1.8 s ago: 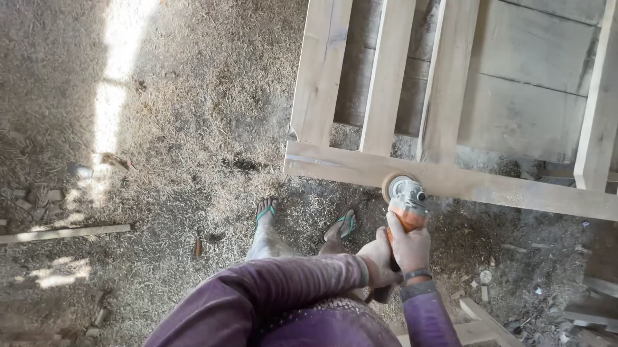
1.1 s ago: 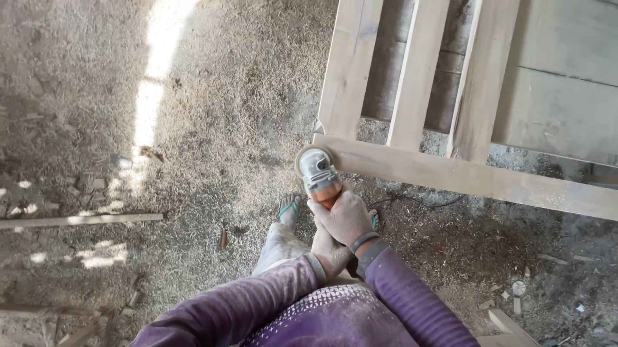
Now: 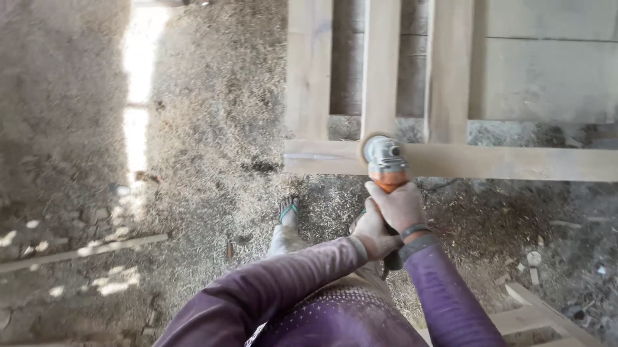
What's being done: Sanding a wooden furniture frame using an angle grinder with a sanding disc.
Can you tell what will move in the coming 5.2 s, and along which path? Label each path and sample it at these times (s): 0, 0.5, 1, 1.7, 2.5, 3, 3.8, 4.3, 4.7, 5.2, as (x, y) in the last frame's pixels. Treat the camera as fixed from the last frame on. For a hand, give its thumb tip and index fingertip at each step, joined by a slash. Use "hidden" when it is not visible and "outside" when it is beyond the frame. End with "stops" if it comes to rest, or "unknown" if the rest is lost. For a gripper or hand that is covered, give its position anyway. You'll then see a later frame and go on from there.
orange and black angle grinder: (389, 178) (326, 177) (419, 181) (521, 189) (434, 172) (552, 180) outside (558, 181) (469, 163) (541, 183)
black power cord: (436, 187) hidden hidden (453, 259) hidden hidden (556, 245) (528, 246) (539, 246) (555, 246)
left hand: (406, 241)/(374, 203) (366, 225)/(347, 196) (313, 136)/(294, 109) (314, 128)/(289, 107) (300, 137)/(283, 106) (329, 120)/(305, 99) (327, 123)/(304, 100) stops
right hand: (369, 184)/(380, 183) (312, 189)/(328, 179) (400, 188)/(421, 180) (504, 181)/(513, 184) (425, 184)/(433, 178) (538, 189)/(547, 190) (608, 174)/(613, 175) (539, 179)/(540, 177) (461, 173)/(465, 165) (523, 194)/(530, 185)

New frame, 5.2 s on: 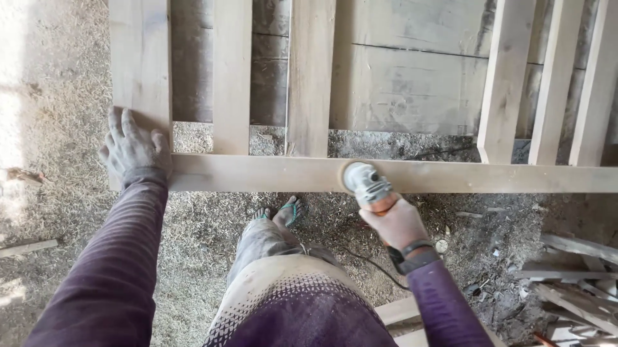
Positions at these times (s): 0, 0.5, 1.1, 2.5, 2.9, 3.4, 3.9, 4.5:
orange and black angle grinder: (380, 200) (402, 203) (323, 207) (328, 210) (256, 208) (233, 203) (411, 211) (524, 222)
black power cord: (377, 267) (356, 269) hidden hidden hidden hidden (390, 276) (465, 266)
left hand: (157, 135)/(122, 109) (156, 134)/(120, 108) (153, 135)/(120, 110) (156, 134)/(119, 109) (148, 134)/(119, 108) (124, 113)/(108, 107) (231, 139)/(205, 109) (333, 141)/(319, 113)
right hand: (362, 212)/(375, 201) (386, 201)/(392, 200) (313, 215)/(322, 209) (309, 215)/(322, 209) (244, 217)/(259, 214) (227, 220)/(241, 215) (396, 220)/(409, 218) (514, 215)/(514, 218)

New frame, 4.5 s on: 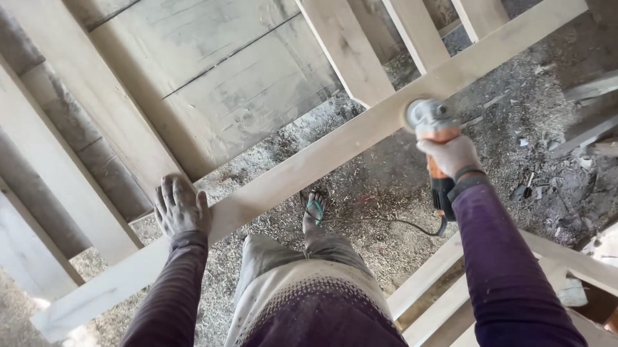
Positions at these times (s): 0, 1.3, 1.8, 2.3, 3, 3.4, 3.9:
orange and black angle grinder: (438, 145) (383, 144) (468, 105) (364, 138) (371, 145) (471, 88) (566, 29)
black power cord: (406, 223) (402, 199) (419, 200) hidden hidden (495, 153) (558, 107)
left hand: (201, 192)/(173, 177) (198, 194)/(175, 179) (199, 193)/(175, 179) (200, 193)/(175, 178) (194, 198)/(173, 179) (275, 161)/(241, 148) (332, 114)/(312, 114)
right hand: (421, 146)/(431, 144) (373, 162)/(383, 152) (444, 109)/(454, 104) (351, 151)/(358, 142) (366, 164)/(373, 155) (463, 105)/(472, 93) (552, 44)/(557, 32)

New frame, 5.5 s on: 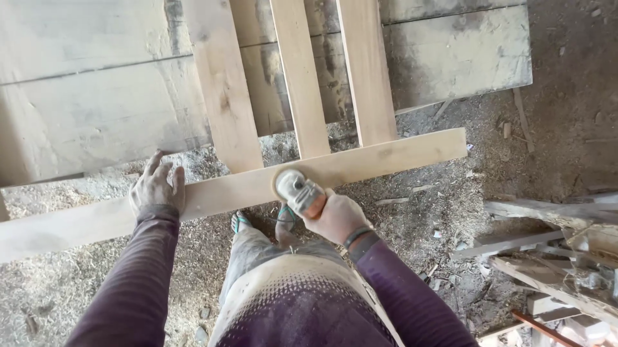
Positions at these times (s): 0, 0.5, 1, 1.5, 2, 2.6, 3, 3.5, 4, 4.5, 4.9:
orange and black angle grinder: (311, 201) (428, 176) (452, 181) (350, 198) (337, 208) (366, 197) (275, 207) (149, 232) (322, 217) (250, 192) (345, 170)
black power cord: hidden (401, 244) (401, 248) hidden hidden (352, 266) (336, 273) (316, 283) (294, 293) (312, 264) (328, 237)
left hand: (179, 170)/(170, 166) (179, 168)/(170, 166) (177, 166)/(170, 166) (178, 168)/(171, 166) (178, 167)/(171, 165) (181, 166)/(172, 165) (163, 175)/(160, 157) (4, 213)/outside (65, 214)/(36, 191) (52, 207)/(51, 211) (46, 216)/(52, 219)
right hand: (307, 212)/(320, 201) (412, 187)/(424, 180) (438, 177)/(445, 172) (334, 210)/(340, 199) (332, 219)/(344, 212) (348, 201)/(357, 194) (257, 219)/(273, 206) (151, 251)/(169, 230) (303, 217)/(317, 213) (232, 203)/(252, 192) (327, 176)/(334, 177)

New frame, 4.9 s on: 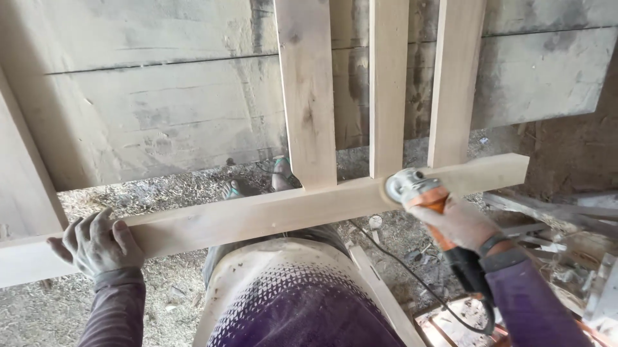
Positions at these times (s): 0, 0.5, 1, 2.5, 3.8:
orange and black angle grinder: (433, 210) (318, 230) (396, 236) (22, 326) (170, 296)
black power cord: (415, 278) (348, 314) (329, 316) hidden (142, 207)
left hand: (115, 225)/(117, 224) (123, 223)/(120, 220) (99, 244)/(90, 216) outside outside
right hand: (415, 215)/(416, 211) (299, 240)/(301, 226) (382, 224)/(385, 222) (4, 342)/(36, 320) (153, 307)/(177, 289)

